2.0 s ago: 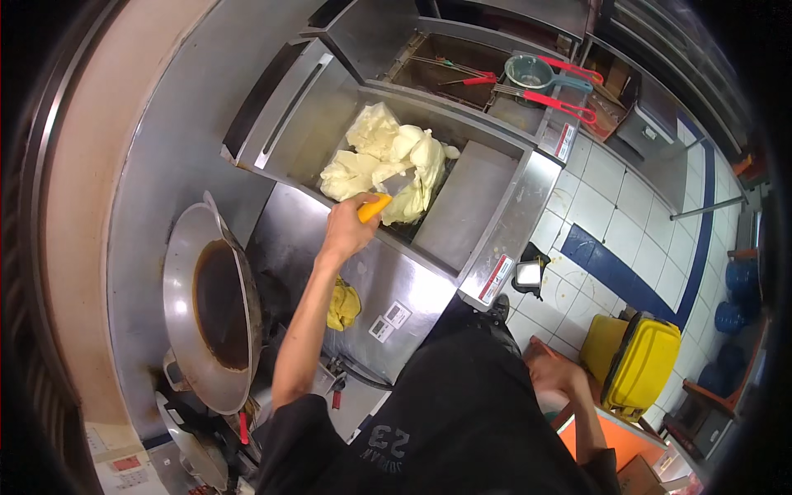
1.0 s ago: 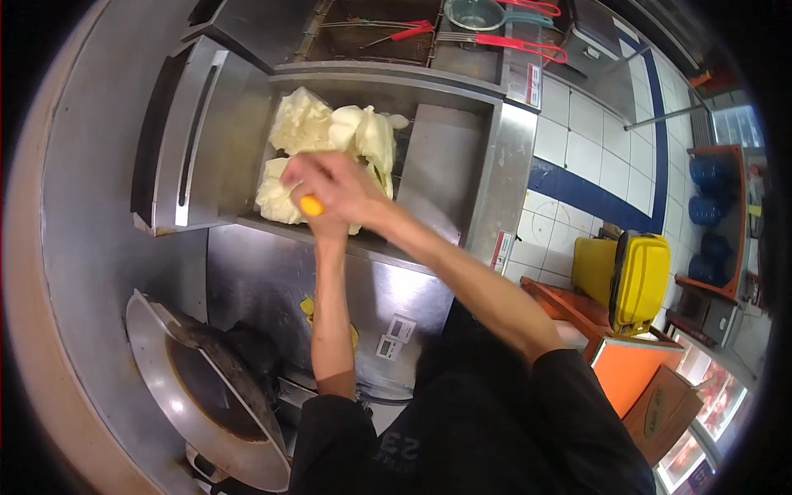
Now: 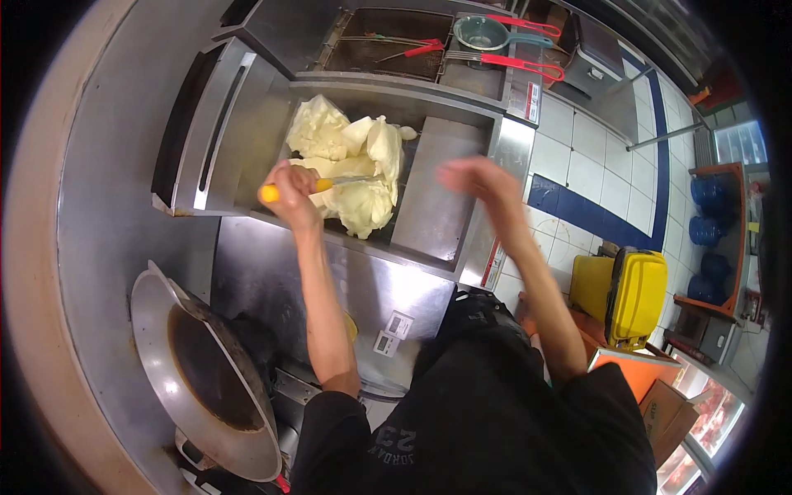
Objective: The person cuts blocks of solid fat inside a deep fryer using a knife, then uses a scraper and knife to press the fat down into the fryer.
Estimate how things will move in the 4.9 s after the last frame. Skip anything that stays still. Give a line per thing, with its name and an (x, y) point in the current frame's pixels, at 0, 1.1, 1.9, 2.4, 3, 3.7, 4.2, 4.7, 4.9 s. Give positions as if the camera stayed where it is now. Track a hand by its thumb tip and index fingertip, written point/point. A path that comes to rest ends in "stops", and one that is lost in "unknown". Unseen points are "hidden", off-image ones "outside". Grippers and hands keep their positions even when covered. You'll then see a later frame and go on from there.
yellow-handled knife: (322, 184) (344, 203) (344, 187) (350, 163) (344, 138) (348, 124) (324, 128) (333, 116) (328, 126)
left hand: (284, 163)/(294, 188) (321, 194)/(332, 213) (302, 173)/(313, 199) (294, 133)/(323, 156) (293, 108)/(319, 124) (306, 90)/(321, 102) (286, 93)/(304, 107) (296, 81)/(313, 92) (290, 108)/(307, 119)
right hand: (482, 167)/(452, 166) (601, 303)/(589, 301) (601, 314)/(590, 311) (602, 318)/(591, 315) (604, 323)/(592, 320) (606, 352)/(595, 349) (595, 348)/(583, 346) stops

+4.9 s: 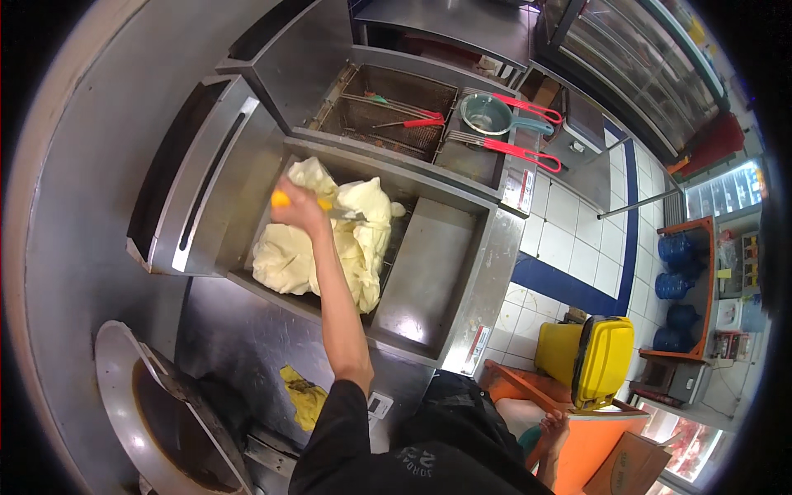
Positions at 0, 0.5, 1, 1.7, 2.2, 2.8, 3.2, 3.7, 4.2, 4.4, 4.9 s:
yellow-handled knife: (319, 204) (329, 200) (304, 194) (312, 241) (282, 294) (307, 277) (289, 281) (316, 292) (305, 307) (313, 325) (312, 299)
left hand: (282, 178)/(298, 192) (288, 172)/(304, 200) (287, 162)/(299, 180) (305, 214)/(316, 233) (238, 283)/(262, 308) (299, 253)/(309, 271) (248, 245)/(266, 273) (306, 273)/(317, 289) (275, 278)/(289, 307) (276, 299)/(294, 323) (301, 280)/(311, 300)
right hand: (569, 412)/(558, 413) (568, 409)/(558, 409) (575, 414)/(565, 415) (570, 388)/(558, 388) (569, 382)/(558, 384) (566, 381)/(555, 384) (565, 380)/(554, 382) (568, 375)/(557, 374) stops

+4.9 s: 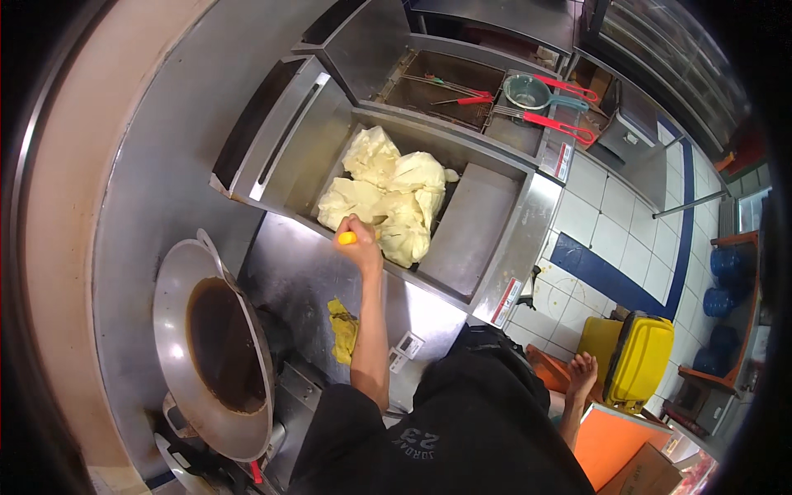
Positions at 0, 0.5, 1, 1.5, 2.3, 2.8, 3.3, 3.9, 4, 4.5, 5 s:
yellow-handled knife: (361, 231) (293, 218) (312, 196) (320, 159) (311, 179) (326, 194) (332, 202) (365, 196) (368, 196) (370, 198) (364, 171)
left hand: (354, 214)/(361, 232) (265, 203)/(279, 218) (308, 177)/(311, 181) (314, 130)/(314, 141) (309, 153)/(314, 176) (328, 175)/(330, 192) (331, 175)/(338, 189) (375, 182)/(374, 198) (378, 183)/(377, 198) (375, 186)/(375, 205) (346, 159)/(361, 180)
right hand: (596, 359)/(587, 355) (597, 344)/(586, 341) (599, 345)/(588, 344) (598, 343)/(588, 345) (593, 375)/(586, 374) (590, 365)/(580, 366) (587, 367)/(577, 367) (584, 360)/(574, 360) (585, 357)/(575, 357) (595, 338)/(584, 341) (601, 353)/(591, 356)

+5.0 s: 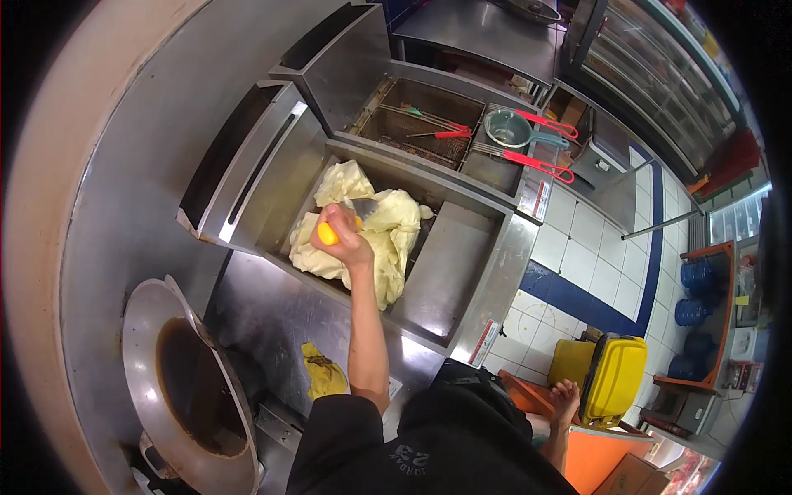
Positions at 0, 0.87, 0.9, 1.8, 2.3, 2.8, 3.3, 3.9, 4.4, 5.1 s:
yellow-handled knife: (350, 219) (358, 224) (358, 222) (393, 207) (383, 234) (367, 225) (409, 222) (365, 206) (398, 214) (347, 234)
left hand: (331, 206)/(346, 228) (341, 214)/(351, 237) (340, 211)/(351, 234) (391, 187)/(399, 193) (380, 221)/(387, 239) (344, 224)/(354, 248) (393, 209)/(399, 233) (328, 188)/(337, 207) (388, 196)/(394, 213) (324, 219)/(334, 240)
right hand: (577, 382)/(568, 386) (573, 398)/(563, 397) (573, 397)/(563, 397) (585, 383)/(575, 383) (583, 385)/(572, 385) (574, 394)/(563, 394) (575, 403)/(564, 402) (567, 423)/(557, 418) (584, 407)/(574, 404) (569, 408)/(559, 406)

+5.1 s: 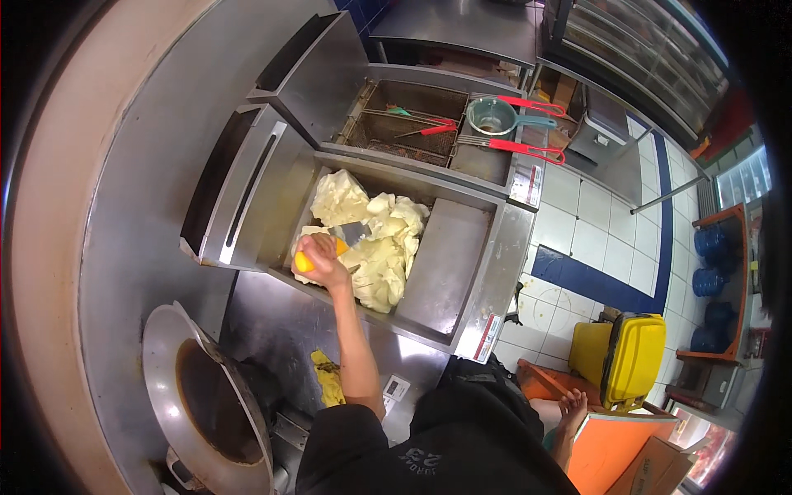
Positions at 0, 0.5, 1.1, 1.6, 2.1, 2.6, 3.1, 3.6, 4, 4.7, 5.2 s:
yellow-handled knife: (334, 245) (355, 215) (359, 243) (336, 236) (344, 236) (363, 239) (312, 243) (295, 269) (323, 272) (310, 289) (375, 283)
left hand: (311, 233)/(323, 251) (350, 202)/(358, 216) (336, 237)/(351, 247) (311, 226)/(330, 244) (320, 224)/(336, 238) (359, 224)/(368, 231) (287, 228)/(301, 235) (291, 244)/(303, 261) (321, 255)/(328, 268) (299, 264)/(314, 273) (374, 265)/(379, 282)
right hand: (587, 396)/(576, 394) (585, 409)/(576, 405) (586, 401)/(576, 398) (583, 413)/(573, 409) (580, 415)/(571, 415) (590, 397)/(580, 394) (577, 397)/(568, 398) (577, 385)/(567, 383) (574, 388)/(565, 384) stops

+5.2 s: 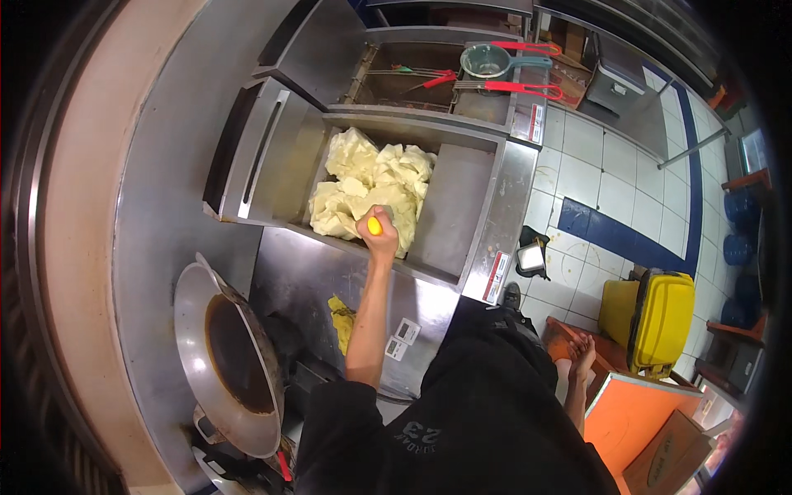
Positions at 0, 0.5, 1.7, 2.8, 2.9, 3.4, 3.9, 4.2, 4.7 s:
yellow-handled knife: (377, 223) (384, 240) (296, 150) (333, 172) (319, 169) (333, 152) (355, 156) (327, 176) (324, 165)
heap of pale yellow solid fat: (370, 189) (370, 189) (370, 189) (370, 189) (370, 189) (367, 184) (359, 185) (357, 179) (357, 179)
left hand: (375, 206)/(382, 222) (384, 228)/(388, 244) (279, 144)/(295, 154) (310, 173)/(327, 185) (297, 172)/(316, 185) (319, 145)/(334, 152) (343, 151)/(354, 159) (303, 178)/(320, 188) (310, 161)/(324, 166)
right hand: (592, 337)/(582, 334) (590, 341)/(581, 338) (612, 343)/(602, 341) (610, 362)/(599, 362) (609, 365)/(598, 366) (606, 380)/(597, 379) (610, 363)/(600, 364) stops

